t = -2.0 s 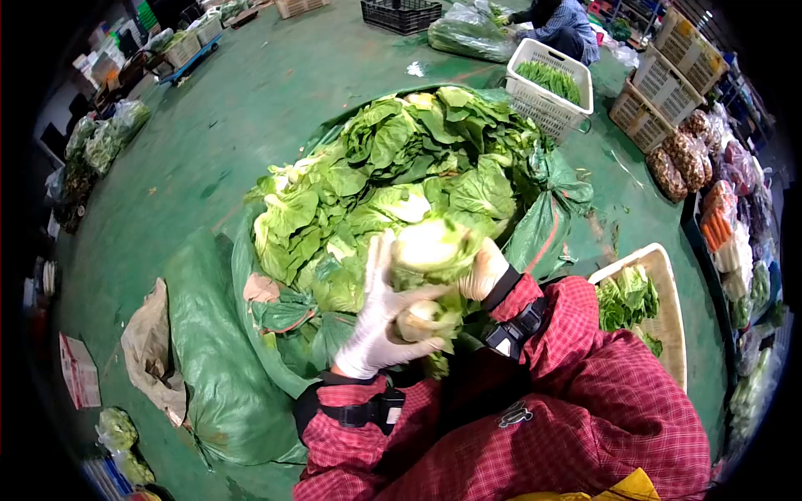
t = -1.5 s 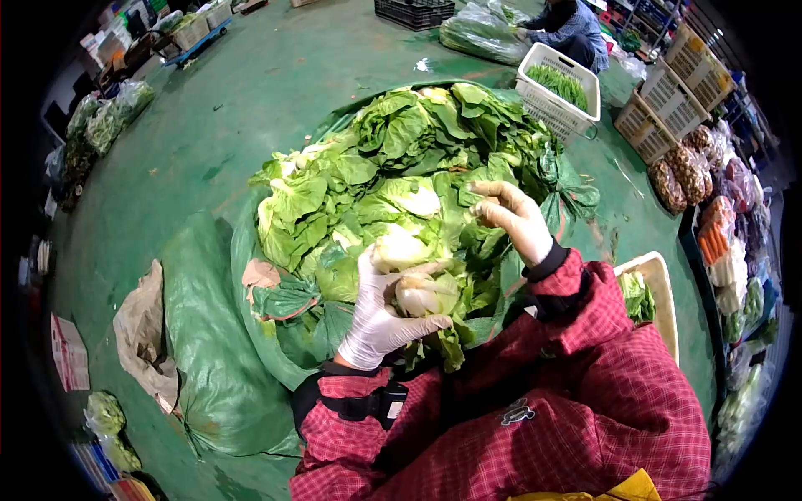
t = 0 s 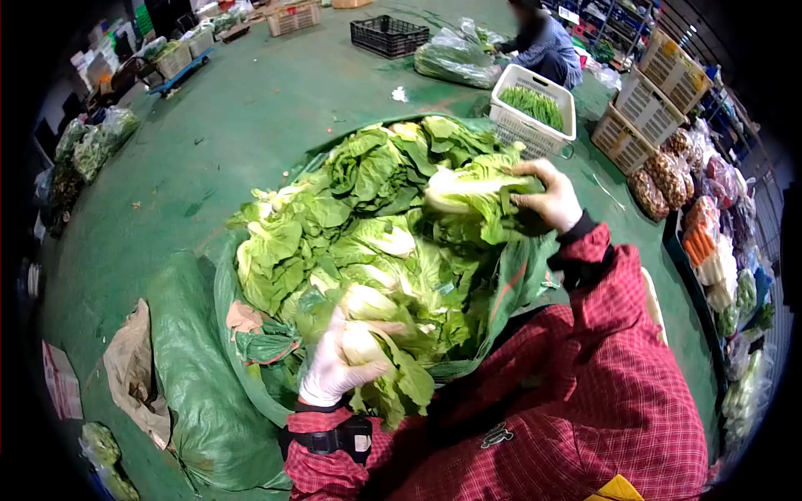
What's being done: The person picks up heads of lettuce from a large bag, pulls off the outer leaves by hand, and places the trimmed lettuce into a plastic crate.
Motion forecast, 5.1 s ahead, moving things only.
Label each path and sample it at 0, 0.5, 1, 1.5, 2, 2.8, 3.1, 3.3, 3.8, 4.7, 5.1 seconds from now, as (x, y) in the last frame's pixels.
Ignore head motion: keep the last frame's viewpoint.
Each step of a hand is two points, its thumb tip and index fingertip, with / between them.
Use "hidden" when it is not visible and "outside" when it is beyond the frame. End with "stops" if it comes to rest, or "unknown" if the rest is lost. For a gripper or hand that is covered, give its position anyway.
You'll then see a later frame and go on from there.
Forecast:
lettuce head: (380, 363) (438, 422) (463, 433) (525, 456) (518, 490) outside outside outside outside outside outside
lettuce head: (378, 309) (451, 374) (465, 400) (546, 415) (538, 425) outside outside outside outside outside outside
lettuce head: (479, 194) (424, 308) (427, 323) (539, 344) (563, 348) (538, 492) (535, 490) (543, 489) (545, 484) stops
left hand: (390, 372)/(364, 298) (450, 436)/(463, 399) (476, 413)/(456, 363) (534, 449)/(551, 423) outside/(523, 455) (494, 474)/(483, 467) (499, 469)/(494, 467) (500, 467)/(497, 466) (492, 471)/(489, 474) (487, 468)/(488, 471) (483, 475)/(485, 477)
right hand: (514, 197)/(511, 173) (450, 288)/(431, 282) (468, 327)/(439, 295) (528, 367)/(530, 316) (585, 378)/(542, 296) (578, 474)/(544, 477) (570, 467)/(547, 461) (574, 469)/(549, 464) (569, 464)/(548, 461) (581, 429)/(588, 424) (569, 451)/(553, 444)

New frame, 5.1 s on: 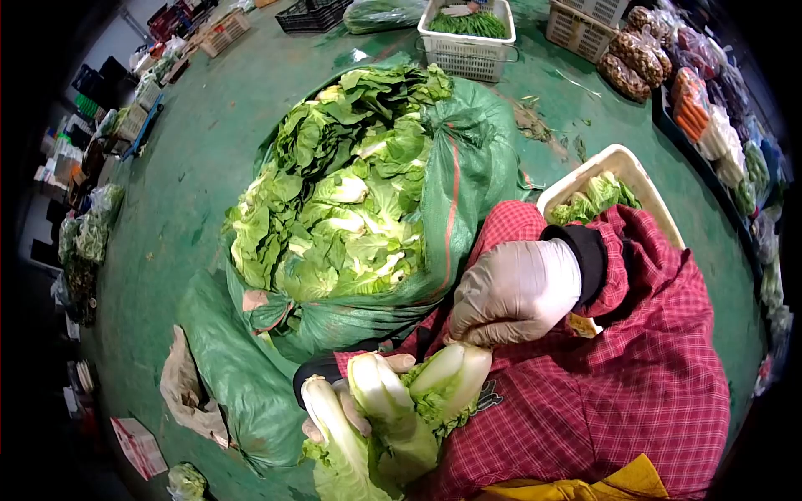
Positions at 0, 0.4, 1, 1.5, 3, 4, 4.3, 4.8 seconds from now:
lettuce head: (336, 441) (340, 440) (323, 432) (411, 350) (579, 285) hidden hidden hidden
lettuce head: (391, 411) (399, 413) (367, 387) (409, 297) (588, 274) hidden hidden hidden
lettuce head: (447, 385) (463, 388) (415, 358) (421, 257) (602, 265) hidden hidden hidden
lettuce head: hidden hidden hidden hidden hidden (288, 134) (291, 139) (287, 191)
left hand: (384, 373)/(366, 369) (386, 373)/(372, 368) (347, 362)/(328, 364) (382, 303)/(344, 271) (440, 225)/(382, 176) (328, 247)/(315, 228) (323, 247)/(312, 228) (333, 250)/(324, 241)
right hand: (476, 346)/(463, 339) (483, 358)/(494, 338) (445, 367)/(393, 298) (404, 261)/(403, 215) (573, 314)/(574, 283) (284, 156)/(257, 153) (306, 145)/(298, 144) (322, 207)/(304, 196)

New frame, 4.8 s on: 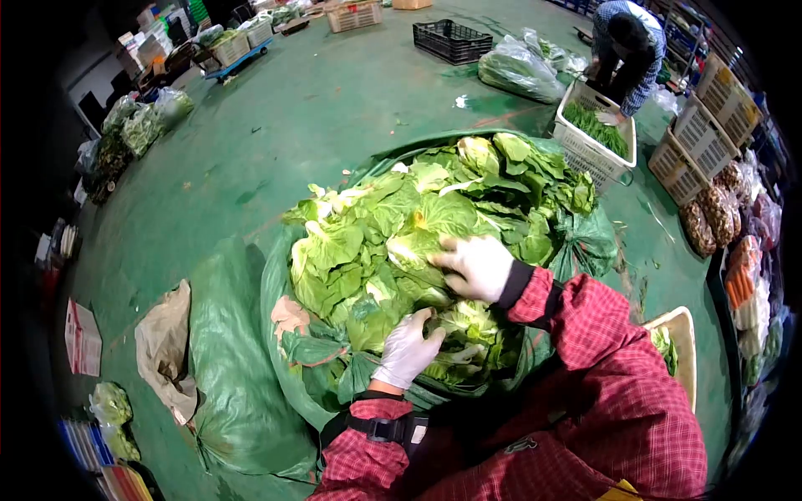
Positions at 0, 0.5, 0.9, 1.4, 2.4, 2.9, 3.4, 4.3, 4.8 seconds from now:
lettuce head: (429, 248) (405, 270) (428, 338) (397, 328) (459, 360) (516, 398) (574, 468) (529, 498) outside
lettuce head: hidden (464, 234) (464, 234) (464, 234) (476, 282) (533, 305) (594, 316) (565, 395) (535, 479)
left hand: (439, 330)/(429, 312) (422, 302)/(391, 279) (445, 341)/(418, 299) (425, 348)/(409, 323) (453, 374)/(451, 322) (507, 405)/(503, 355) (544, 472)/(554, 407) outside/(506, 464) outside/(445, 482)
right hand: (454, 283)/(435, 257) (419, 290)/(413, 246) (470, 345)/(442, 291) (492, 335)/(470, 327) (487, 313)/(506, 270) (534, 340)/(555, 310) (582, 340)/(613, 325) (566, 440)/(581, 375) (579, 472)/(577, 462)

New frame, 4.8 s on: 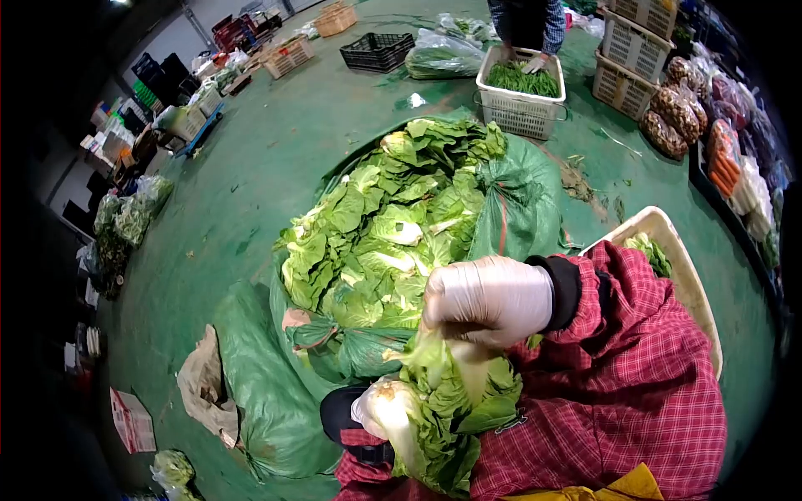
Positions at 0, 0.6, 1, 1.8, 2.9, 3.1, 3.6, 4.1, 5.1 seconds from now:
lettuce head: (414, 432) (399, 447) (400, 454) (449, 384) (616, 328) (687, 304) (656, 320) hidden hidden
lettuce head: (466, 376) (459, 385) (457, 386) (488, 271) (564, 285) (661, 266) (677, 300) (648, 256) hidden
left hand: (382, 435)/(415, 407) (378, 450)/(411, 426) (382, 462)/(410, 439) (461, 410)/(471, 374) (631, 339)/(621, 295) (704, 310)/(684, 219) (659, 296)/(640, 248) (515, 296)/(523, 260) (381, 250)/(366, 240)
right hand: (448, 337)/(431, 322) (485, 344)/(412, 330) (465, 275)/(448, 261) (505, 334)/(529, 280) (590, 340)/(630, 257) (695, 294)/(676, 240) (669, 316)/(674, 296) (680, 252)/(680, 233) (455, 196)/(447, 179)

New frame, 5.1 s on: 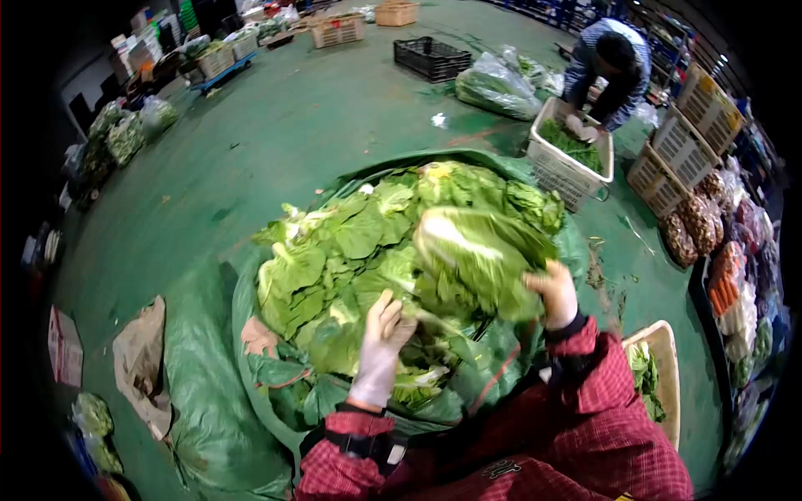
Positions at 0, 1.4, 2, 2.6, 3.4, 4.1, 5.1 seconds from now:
lettuce head: (482, 257) (434, 361) (479, 383) (488, 350) (416, 339) (442, 403) (429, 405)
lettuce head: hidden (435, 204) (435, 204) (435, 204) (445, 203) (428, 326) (434, 357)
left hand: (410, 321)/(387, 294) (442, 377)/(394, 301) (423, 361)/(438, 352) (407, 352)/(393, 332) (421, 360)/(397, 312) (444, 431)/(443, 370) (428, 416)/(429, 378)
right hand: (522, 284)/(516, 257) (435, 382)/(431, 299) (506, 388)/(469, 342) (497, 355)/(474, 306) (462, 222)/(464, 193) (452, 325)/(446, 273) (487, 329)/(477, 245)

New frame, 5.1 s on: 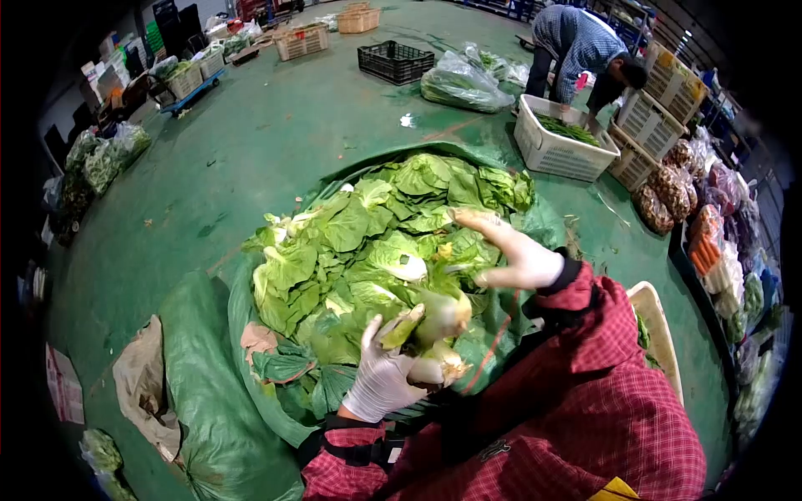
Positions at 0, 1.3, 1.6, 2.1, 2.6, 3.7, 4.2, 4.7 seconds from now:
lettuce head: (434, 367) (429, 401) (424, 409) (414, 376) (425, 377) (419, 482) outside outside
lettuce head: (432, 318) (428, 352) (442, 364) (432, 328) (428, 323) (446, 431) (444, 499) outside
lettuce head: (506, 190) (506, 190) (506, 190) (497, 191) (492, 157) (512, 372) outside outside
left hand: (435, 379)/(431, 341) (429, 427)/(445, 371) (412, 442)/(453, 382) (398, 394)/(410, 333) (411, 395)/(409, 321) (383, 416)/(392, 378) (423, 482)/(447, 434) (422, 494)/(450, 450)
right hand: (476, 285)/(456, 212) (438, 338)/(412, 328) (434, 325)/(416, 326) (507, 200)/(507, 170) (506, 173)/(497, 159) (504, 382)/(500, 335) (505, 478)/(469, 460) (478, 381)/(462, 370)

